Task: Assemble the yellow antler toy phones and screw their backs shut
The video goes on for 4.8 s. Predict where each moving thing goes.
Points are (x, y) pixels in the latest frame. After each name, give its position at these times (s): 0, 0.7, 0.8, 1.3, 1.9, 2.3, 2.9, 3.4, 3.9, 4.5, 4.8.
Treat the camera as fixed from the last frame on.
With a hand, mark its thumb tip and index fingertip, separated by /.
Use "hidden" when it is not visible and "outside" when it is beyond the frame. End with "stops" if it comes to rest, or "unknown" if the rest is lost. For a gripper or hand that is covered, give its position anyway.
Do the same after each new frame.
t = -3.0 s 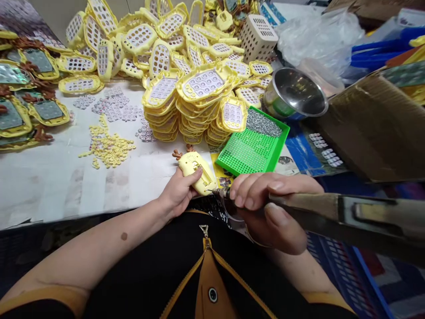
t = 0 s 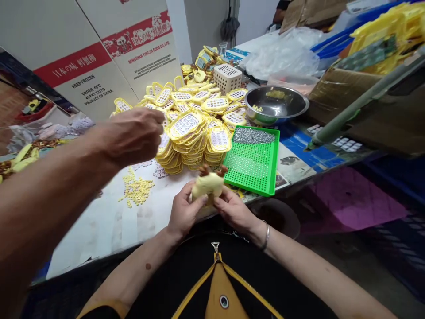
assembled yellow antler toy phone: (209, 186) (211, 191) (205, 193) (170, 205) (158, 201) (81, 238) hidden hidden hidden hidden hidden
yellow antler back shell with circuit board: (103, 180) (103, 180) (103, 180) (103, 180) (103, 180) (103, 180) (103, 180) (103, 180) (88, 187) (140, 198) (146, 211)
left hand: (210, 195)/(207, 183) (208, 209)/(203, 193) (201, 207)/(198, 198) (171, 214)/(176, 195) (152, 199)/(155, 187) (87, 227)/(80, 227) unknown
right hand: (215, 196)/(207, 189) (210, 202)/(205, 195) (204, 204)/(202, 194) (167, 220)/(168, 208) (169, 215)/(163, 207) (180, 215)/(181, 212) (177, 214)/(181, 212) (148, 220)/(154, 224) (147, 219)/(152, 223) (144, 197)/(145, 195) (153, 195)/(164, 202)

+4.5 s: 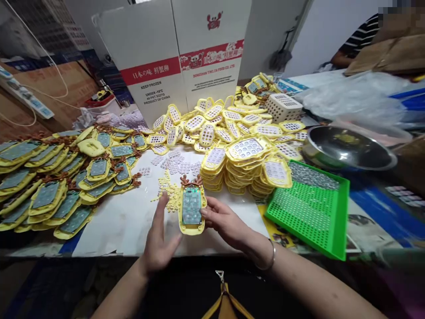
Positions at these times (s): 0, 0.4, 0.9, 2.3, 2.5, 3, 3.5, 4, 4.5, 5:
yellow antler back shell with circuit board: (192, 208) (191, 222) (192, 213) (196, 240) (178, 237) (202, 230) (201, 225) (211, 219) (214, 220) (217, 227)
yellow front shell with lilac keypad: (246, 148) (246, 148) (246, 148) (236, 228) (235, 227) (238, 227) (231, 226) (217, 219) (218, 221) (222, 229)
right hand: (199, 210)/(193, 205) (207, 210)/(211, 219) (255, 154)/(251, 161) (251, 242)/(225, 210) (252, 241)/(225, 210) (251, 241)/(226, 214) (240, 235)/(221, 212) (218, 238)/(210, 202) (218, 241)/(211, 200) (227, 245)/(209, 211)

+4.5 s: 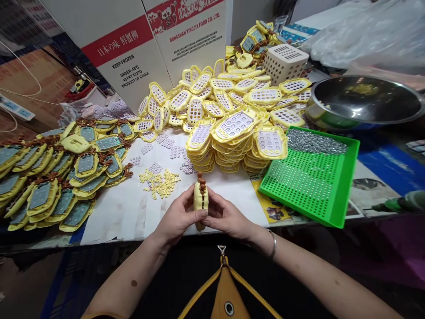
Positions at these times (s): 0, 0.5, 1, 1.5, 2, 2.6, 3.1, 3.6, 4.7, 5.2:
yellow antler back shell with circuit board: (199, 205) (201, 211) (202, 211) (205, 215) (204, 213) (202, 204) (210, 202) (220, 202) (220, 192) (222, 195)
yellow front shell with lilac keypad: (205, 205) (209, 212) (210, 211) (212, 215) (210, 214) (204, 211) (213, 208) (221, 205) (222, 199) (224, 203)
left hand: (209, 210)/(207, 184) (206, 214)/(205, 185) (201, 203)/(205, 192) (208, 215)/(212, 197) (164, 198)/(160, 196) (187, 197)/(195, 193) (207, 203)/(208, 191) (216, 204)/(215, 193) (211, 201)/(211, 190) (217, 213)/(210, 190)
right hand: (203, 224)/(198, 184) (209, 228)/(195, 195) (205, 216)/(205, 220) (210, 220)/(204, 215) (208, 223)/(201, 207) (209, 228)/(207, 204) (214, 213)/(211, 203) (219, 208)/(219, 199) (232, 193)/(236, 179) (235, 194)/(229, 185)

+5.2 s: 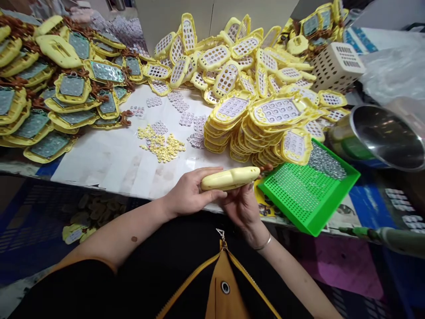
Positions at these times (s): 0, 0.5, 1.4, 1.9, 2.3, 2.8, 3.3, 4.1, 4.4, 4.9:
yellow antler back shell with circuit board: (230, 177) (210, 185) (203, 189) (252, 203) (258, 200) (257, 200) (254, 202) (248, 208) (251, 209) (251, 206)
yellow front shell with lilac keypad: (231, 185) (210, 189) (203, 194) hidden hidden hidden hidden hidden hidden hidden
grey electric screwdriver: (397, 239) (397, 239) (397, 239) (397, 239) hidden outside outside outside outside outside
left hand: (223, 193)/(220, 169) (206, 192)/(214, 181) (205, 198)/(210, 180) (262, 209)/(257, 199) (268, 201)/(264, 194) (267, 195)/(263, 191) (266, 203)/(260, 193) (267, 209)/(261, 197) (269, 208)/(262, 197) (266, 203)/(258, 192)
right hand: (245, 180)/(236, 171) (214, 193)/(213, 181) (212, 195)/(209, 189) outside outside outside outside (309, 224)/(320, 217) (352, 241)/(356, 226) outside

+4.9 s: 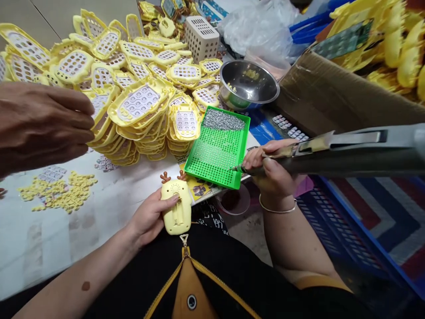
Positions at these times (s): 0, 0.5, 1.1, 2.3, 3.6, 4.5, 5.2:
yellow antler back shell with circuit board: (177, 206) (177, 205) (174, 214) (173, 214) (171, 219) (172, 201) (174, 193)
grey electric screwdriver: (345, 154) (329, 150) (228, 223) (200, 167) (217, 190) (342, 165) (329, 151)
left hand: (183, 197)/(182, 186) (184, 196)/(183, 188) (184, 210)/(186, 194) (181, 213)/(180, 195) (182, 217)/(183, 206) (172, 190)/(173, 178) (176, 190)/(175, 175)
right hand: (262, 160)/(266, 151) (255, 158)/(258, 149) (192, 232)/(185, 213) (189, 175)/(182, 166) (157, 223)/(162, 211) (251, 163)/(255, 156) (249, 159)/(252, 153)

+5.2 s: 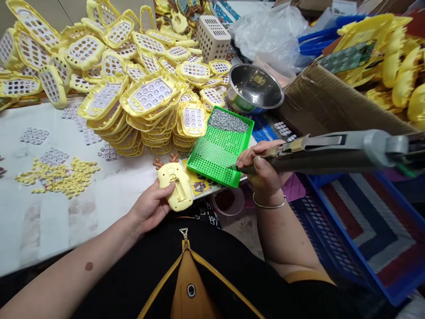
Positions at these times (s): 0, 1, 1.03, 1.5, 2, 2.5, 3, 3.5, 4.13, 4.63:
grey electric screwdriver: (329, 154) (266, 218) (265, 217) (276, 231) (341, 165) (331, 155) (338, 161) (250, 246) (227, 248) (241, 245)
right hand: (253, 158)/(256, 152) (226, 222)/(221, 205) (224, 222)/(219, 206) (202, 232)/(204, 222) (270, 160)/(270, 157) (256, 155)/(260, 149) (267, 159)/(268, 155) (211, 247)/(203, 230) (177, 248)/(177, 236) (194, 246)/(188, 234)

